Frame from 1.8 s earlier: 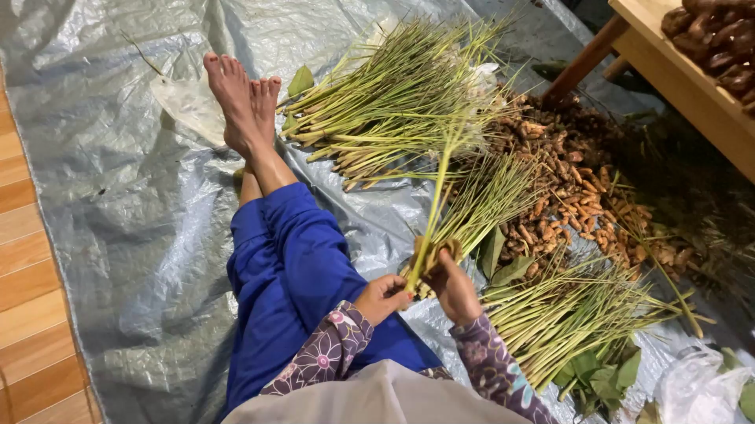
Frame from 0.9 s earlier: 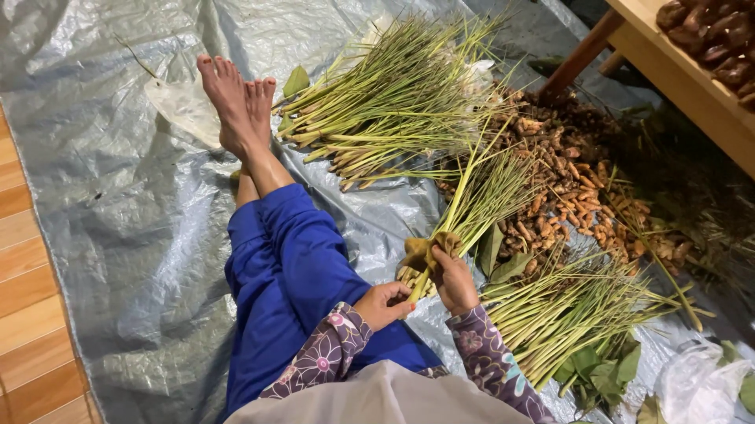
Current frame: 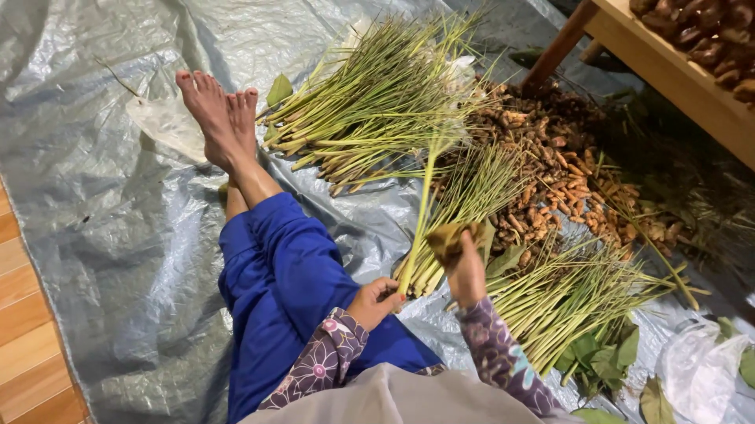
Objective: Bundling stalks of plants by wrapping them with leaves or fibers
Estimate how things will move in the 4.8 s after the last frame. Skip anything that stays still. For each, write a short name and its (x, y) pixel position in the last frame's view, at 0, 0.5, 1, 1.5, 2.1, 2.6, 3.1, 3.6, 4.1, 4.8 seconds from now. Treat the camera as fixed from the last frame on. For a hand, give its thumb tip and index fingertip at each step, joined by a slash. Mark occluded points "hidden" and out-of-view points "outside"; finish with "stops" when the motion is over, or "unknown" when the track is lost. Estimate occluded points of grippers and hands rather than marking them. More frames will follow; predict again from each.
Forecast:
crumpled yellow-brown cloth: (452, 240) (402, 270) (426, 244) (456, 216) (425, 270) (432, 280) (418, 254) (406, 254) (438, 278) (497, 306)
lemongrass stalk: (425, 203) (439, 193) (452, 209) (462, 213) (434, 199) (468, 207) (450, 200) hidden hidden hidden
left hand: (402, 295)/(402, 287) (405, 294)/(406, 287) (407, 306)/(407, 296) (407, 313)/(411, 302) (405, 292)/(403, 278) (403, 300)/(400, 271) (393, 288)/(392, 271) (391, 288)/(389, 270) (386, 288)/(387, 270) (385, 288)/(387, 270)
right hand: (465, 228)/(450, 228) (407, 269)/(396, 277) (428, 238)/(424, 239) (458, 204)/(455, 206) (426, 255)/(427, 261) (418, 272)/(421, 271) (404, 246)/(410, 250) (398, 250)/(414, 249) (432, 276)/(439, 274) (484, 297)/(489, 292)

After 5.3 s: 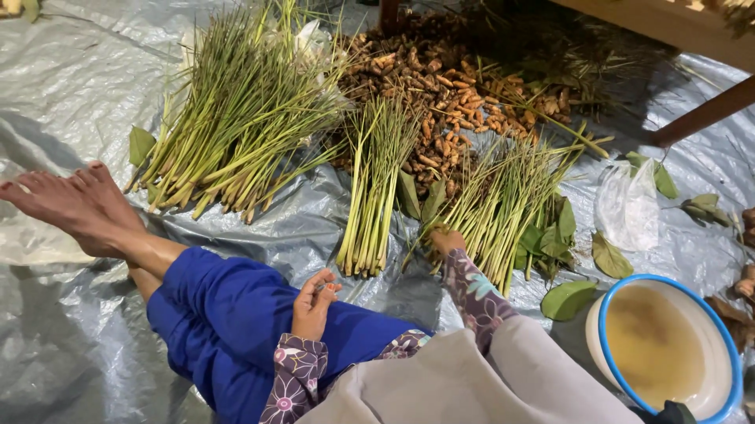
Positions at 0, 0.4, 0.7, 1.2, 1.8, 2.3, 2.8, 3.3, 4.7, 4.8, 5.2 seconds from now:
crumpled yellow-brown cloth: (435, 239) (443, 234) (414, 249) (358, 274) (333, 262) (330, 266) (331, 247) (334, 243) (340, 224) (341, 221) (341, 214)
lemongrass stalk: hidden (497, 178) (458, 152) (347, 151) (326, 174) (330, 170) (339, 171) (334, 172) (343, 200) stops
left hand: (330, 286)/(326, 270) (333, 286)/(328, 269) (350, 288)/(349, 274) (354, 285)/(355, 278) (344, 278)/(346, 274) (346, 278)/(348, 276) (352, 279)/(351, 275) (351, 283)/(352, 281) (355, 289)/(357, 290) (355, 290)/(356, 291) (351, 285)/(351, 288)
right hand: (426, 240)/(438, 246) (440, 223)/(443, 224) (394, 245)/(400, 240) (346, 280)/(350, 276) (343, 269)/(344, 252) (333, 264)/(332, 267) (333, 241)/(328, 238) (338, 230)/(332, 229) (343, 213)/(337, 211) (349, 209)/(345, 206) (353, 198)/(333, 203)

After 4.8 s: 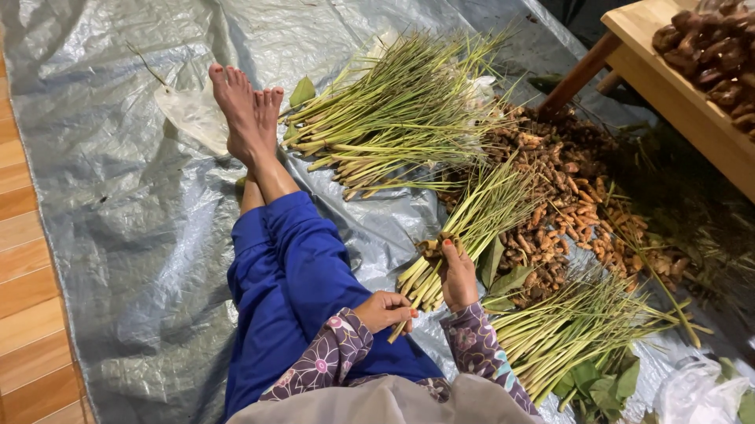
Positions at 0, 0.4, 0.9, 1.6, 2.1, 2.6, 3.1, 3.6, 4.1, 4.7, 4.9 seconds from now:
crumpled yellow-brown cloth: (438, 249) (449, 244) (403, 277) (423, 256) (419, 257) (433, 246) (444, 236) (461, 225) (406, 277) (455, 240) (477, 236)
lemongrass stalk: (452, 233) (452, 234) (432, 227) (438, 246) (431, 262) (433, 265) (437, 261) (438, 265) (428, 262) (446, 255) (471, 251)
left hand: (415, 314)/(415, 315) (415, 308)/(412, 310) (411, 303)/(411, 306) (414, 310)/(410, 316) (413, 302)/(414, 305) (413, 309)/(414, 311) (413, 307)/(411, 312) (408, 308)/(406, 314) (409, 298)/(408, 302) (409, 297)/(413, 298) (411, 305)/(417, 299)
right hand: (452, 243)/(447, 239) (470, 238)/(446, 231) (409, 279)/(404, 278) (436, 254)/(429, 249) (428, 255)/(422, 250) (445, 243)/(436, 238) (455, 233)/(452, 229) (476, 221)/(469, 215) (407, 279)/(406, 282) (462, 234)/(461, 229) (490, 229)/(487, 226)

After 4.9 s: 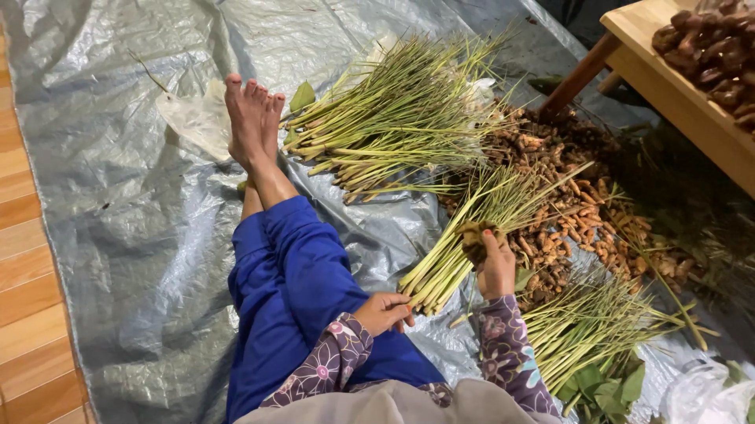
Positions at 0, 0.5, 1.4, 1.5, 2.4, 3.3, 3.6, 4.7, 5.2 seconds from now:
crumpled yellow-brown cloth: (475, 239) (406, 283) (417, 278) (407, 283) (445, 248) (405, 282) (419, 270) (405, 284) (421, 264)
lemongrass stalk: (470, 253) (444, 250) (450, 235) (449, 232) (461, 231) (449, 217) (457, 217) (447, 213) (453, 229)
left hand: (411, 308)/(417, 302) (408, 297)/(412, 302) (412, 299)/(417, 303) (409, 300)/(412, 307) (415, 310)/(418, 314) (406, 300)/(413, 300) (410, 306)/(414, 309) (400, 291)/(408, 292) (409, 302)/(413, 309)
right hand: (489, 231)/(486, 229) (409, 289)/(410, 299) (429, 276)/(409, 273) (408, 291)/(398, 282) (452, 247)/(447, 240) (409, 288)/(414, 298) (427, 266)/(421, 268) (407, 290)/(402, 292) (432, 263)/(424, 263)

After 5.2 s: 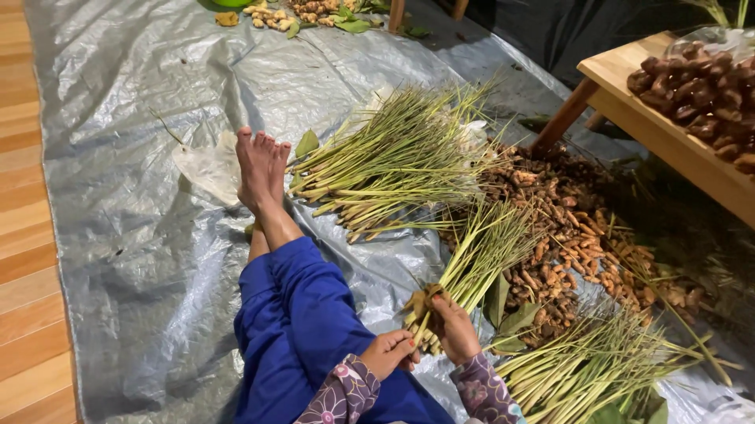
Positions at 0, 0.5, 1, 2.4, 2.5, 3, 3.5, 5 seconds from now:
crumpled yellow-brown cloth: (425, 302) (419, 309) (438, 295) (453, 286) (455, 283) (482, 267) (501, 252) (428, 350)
lemongrass stalk: (454, 265) (445, 276) (446, 283) (441, 300) (441, 301) (442, 302) (446, 306) (439, 266)
left hand: (414, 341)/(419, 348) (413, 338)/(422, 339) (414, 350)/(422, 349) (409, 350)/(417, 350) (408, 351)/(416, 351) (404, 350)/(409, 347) (402, 348)/(406, 348) (429, 309)/(431, 310)
right hand: (435, 299)/(427, 300) (430, 310)/(423, 303) (445, 292)/(436, 286) (460, 280)/(454, 276) (465, 277)/(456, 276) (488, 256)/(487, 255) (506, 248)/(507, 246) (424, 346)/(421, 350)

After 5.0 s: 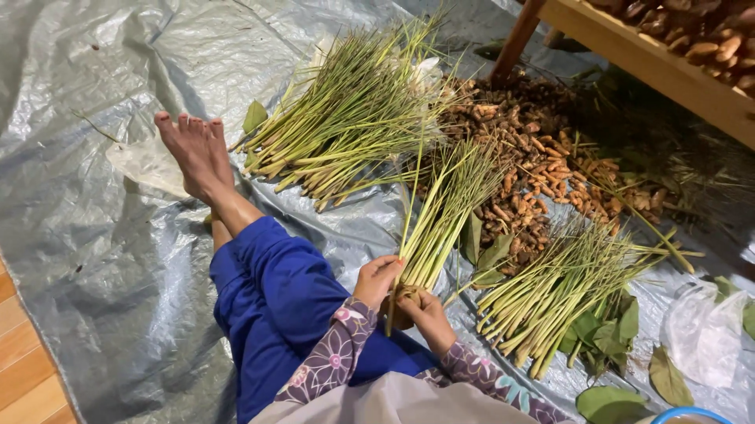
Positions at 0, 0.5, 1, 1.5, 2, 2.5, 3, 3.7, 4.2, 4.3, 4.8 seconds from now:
crumpled yellow-brown cloth: (406, 302) (425, 265) (416, 267) (423, 285) (419, 290) (419, 308) (444, 324) (514, 353) (502, 342) (507, 344) (479, 320)
lemongrass stalk: (408, 218) (427, 214) (427, 214) hidden hidden hidden hidden hidden hidden hidden hidden
left hand: (402, 262)/(405, 262) (403, 270)/(393, 258) (378, 276)/(375, 267) (399, 288)/(393, 273) (401, 284)/(400, 282) (418, 296)/(420, 295) (417, 284)/(415, 279) (410, 295)/(406, 289) (411, 295)/(408, 291) (411, 295)/(408, 291) (430, 303)/(429, 298)
right hand: (400, 299)/(399, 303) (412, 266)/(418, 268) (410, 253)/(418, 261) (445, 268)/(426, 266) (441, 278)/(417, 287) (448, 291)/(443, 279) (473, 330)/(470, 336) (531, 324)/(527, 320) (503, 314)/(508, 324) (503, 313)/(505, 321) (481, 298)/(479, 300)

